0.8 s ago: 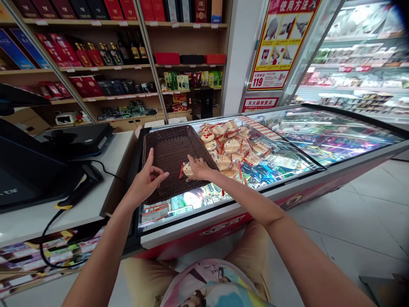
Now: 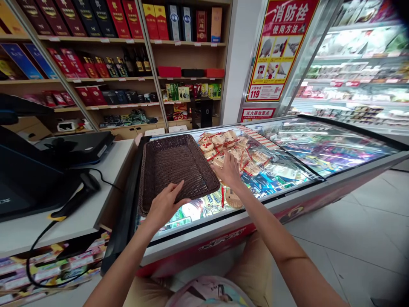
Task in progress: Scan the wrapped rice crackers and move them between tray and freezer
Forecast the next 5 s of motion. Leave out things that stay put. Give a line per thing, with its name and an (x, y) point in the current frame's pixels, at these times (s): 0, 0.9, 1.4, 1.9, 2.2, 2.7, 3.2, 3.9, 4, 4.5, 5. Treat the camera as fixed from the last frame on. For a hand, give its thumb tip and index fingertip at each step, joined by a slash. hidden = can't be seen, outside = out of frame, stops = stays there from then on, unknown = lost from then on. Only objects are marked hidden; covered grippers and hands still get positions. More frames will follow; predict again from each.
brown wicker tray: (177, 169) (168, 158) stops
black barcode scanner: (81, 193) (81, 193) (81, 193) (81, 193) (81, 193) (81, 193) (81, 193) (98, 161) (102, 154) (128, 106) (176, 132)
left hand: (188, 199)/(185, 181) (177, 182)/(176, 181) (116, 186)/(107, 180) (123, 178)/(116, 175) (180, 154)/(178, 174) (186, 152)/(187, 177) (148, 161)/(150, 182) unknown
right hand: (213, 165)/(223, 151) (212, 191)/(220, 174) (210, 187)/(217, 172) (197, 175)/(199, 165) (207, 148)/(207, 167) (220, 146)/(217, 170) (211, 150)/(209, 175) (225, 137)/(220, 154) (225, 138)/(222, 153) (210, 155)/(222, 151) (207, 162)/(211, 153)

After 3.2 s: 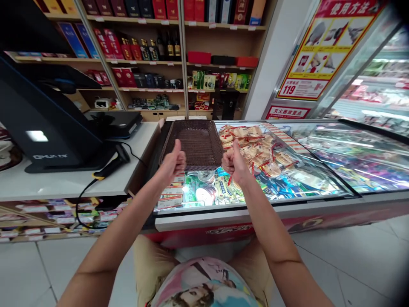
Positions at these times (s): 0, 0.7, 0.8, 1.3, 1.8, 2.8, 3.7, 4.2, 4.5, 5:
black barcode scanner: (115, 161) (136, 133) (141, 127) (178, 77) (207, 113) (218, 131) (204, 125) (205, 127) (207, 129) (213, 137)
wrapped rice cracker: hidden hidden hidden hidden (231, 143) (244, 134) (208, 147) stops
wrapped rice cracker: hidden hidden hidden hidden hidden hidden (228, 161) (231, 158) (239, 140) (232, 144)
right hand: (237, 138)/(231, 163) (252, 127)/(243, 145) (252, 129)/(246, 145) (232, 145)/(244, 144) (226, 152)/(232, 143) (246, 132)/(245, 132) (229, 143)/(229, 142) (227, 155)/(229, 148) (245, 134)/(247, 137) (236, 136)/(237, 137)

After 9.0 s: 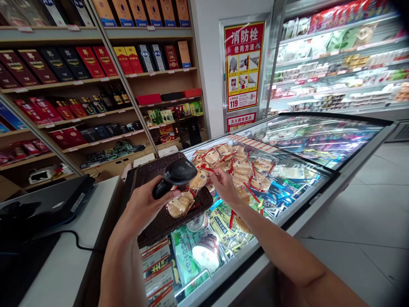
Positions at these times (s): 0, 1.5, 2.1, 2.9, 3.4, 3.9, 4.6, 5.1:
black barcode scanner: (176, 176) (179, 179) (179, 180) (180, 190) (178, 186) (178, 187) (178, 185) (177, 182)
wrapped rice cracker: hidden (242, 206) (219, 168) (208, 182) (187, 191) stops
wrapped rice cracker: hidden hidden hidden hidden hidden (226, 178) (209, 174) (205, 178)
left hand: (179, 192)/(174, 184) (182, 193)/(175, 188) (181, 195)/(175, 188) (181, 205)/(171, 203) (178, 200)/(170, 196) (180, 200)/(171, 198) (178, 200)/(170, 196) (176, 198)/(170, 193)

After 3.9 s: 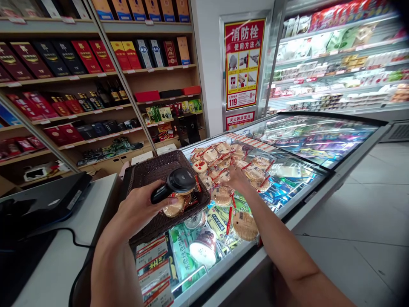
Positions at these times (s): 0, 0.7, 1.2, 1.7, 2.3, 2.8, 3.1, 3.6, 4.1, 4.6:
black barcode scanner: (176, 184) (176, 182) (175, 180) (163, 172) (179, 179) (176, 177) (176, 177) (175, 178) (178, 180) (189, 183)
wrapped rice cracker: (224, 177) (207, 172) (203, 175) (202, 175) (200, 169) (194, 173) (184, 187) (184, 187) (184, 187) hidden
wrapped rice cracker: (222, 196) (222, 196) (222, 196) (222, 196) (222, 196) (222, 196) (222, 196) (219, 197) (218, 173) (215, 177)
left hand: (177, 197)/(168, 195) (175, 197)/(168, 193) (174, 195)/(168, 191) (170, 186)/(160, 183) (180, 193)/(174, 188) (179, 190)/(171, 187) (178, 192)/(171, 187) (177, 193)/(169, 188) (180, 194)/(172, 192) (189, 196)/(181, 192)
right hand: (222, 183)/(229, 171) (211, 166)/(212, 164) (208, 171)/(209, 167) (207, 172)/(209, 169) (208, 172)/(210, 168) (202, 179)/(201, 173) (214, 176)/(215, 172) (218, 200)/(215, 181) (222, 162)/(230, 159) (216, 165)/(222, 163)

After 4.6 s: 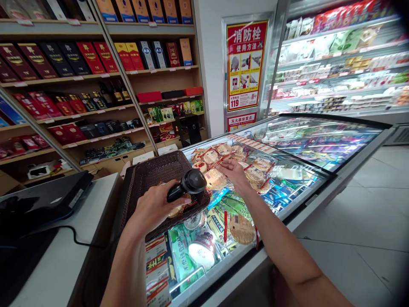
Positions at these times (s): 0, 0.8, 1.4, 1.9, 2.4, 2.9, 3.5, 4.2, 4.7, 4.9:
black barcode scanner: (189, 184) (161, 178) (167, 178) (171, 183) (176, 178) (176, 181) (162, 176) (167, 173) (174, 185) (178, 186)
wrapped rice cracker: (215, 179) (179, 189) (182, 192) hidden hidden hidden hidden hidden hidden hidden
wrapped rice cracker: (241, 229) (241, 229) (239, 219) (198, 171) (198, 170) (198, 169) (144, 220) stops
wrapped rice cracker: hidden hidden hidden hidden hidden hidden (256, 185) (261, 173) (204, 170) (203, 171)
left hand: (189, 197)/(181, 193) (165, 193)/(158, 188) (169, 196)/(162, 186) (171, 197)/(165, 192) (178, 192)/(170, 189) (176, 194)/(169, 191) (163, 190)/(157, 184) (168, 188)/(162, 183) (173, 199)/(166, 194) (178, 200)/(173, 191)
right hand: (216, 166)/(223, 164) (191, 182)/(192, 175) (240, 230)/(242, 215) (198, 173)/(202, 171) unknown

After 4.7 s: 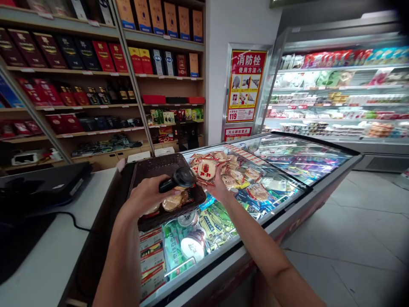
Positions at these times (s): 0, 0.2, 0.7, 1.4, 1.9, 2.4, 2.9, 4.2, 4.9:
black barcode scanner: (180, 179) (182, 181) (187, 179) (187, 179) (185, 178) (180, 172) (176, 173) (171, 170) (167, 171)
wrapped rice cracker: (206, 170) (205, 170) (207, 170) (207, 171) (207, 172) (207, 172) (183, 181) (177, 192) (185, 177)
left hand: (179, 190)/(171, 187) (182, 191)/(177, 185) (187, 189)/(182, 183) (186, 190)/(181, 183) (186, 189)/(179, 184) (182, 183)/(174, 179) (178, 184)/(171, 181) (172, 182)/(166, 177) (170, 184)/(162, 176)
right hand: (220, 164)/(201, 167) (218, 166)/(200, 166) (220, 167)/(204, 166) (220, 168)/(203, 168) (220, 169)/(202, 168) (220, 169)/(202, 170) (200, 180)/(193, 177) (179, 201)/(185, 182) (191, 169)/(194, 167)

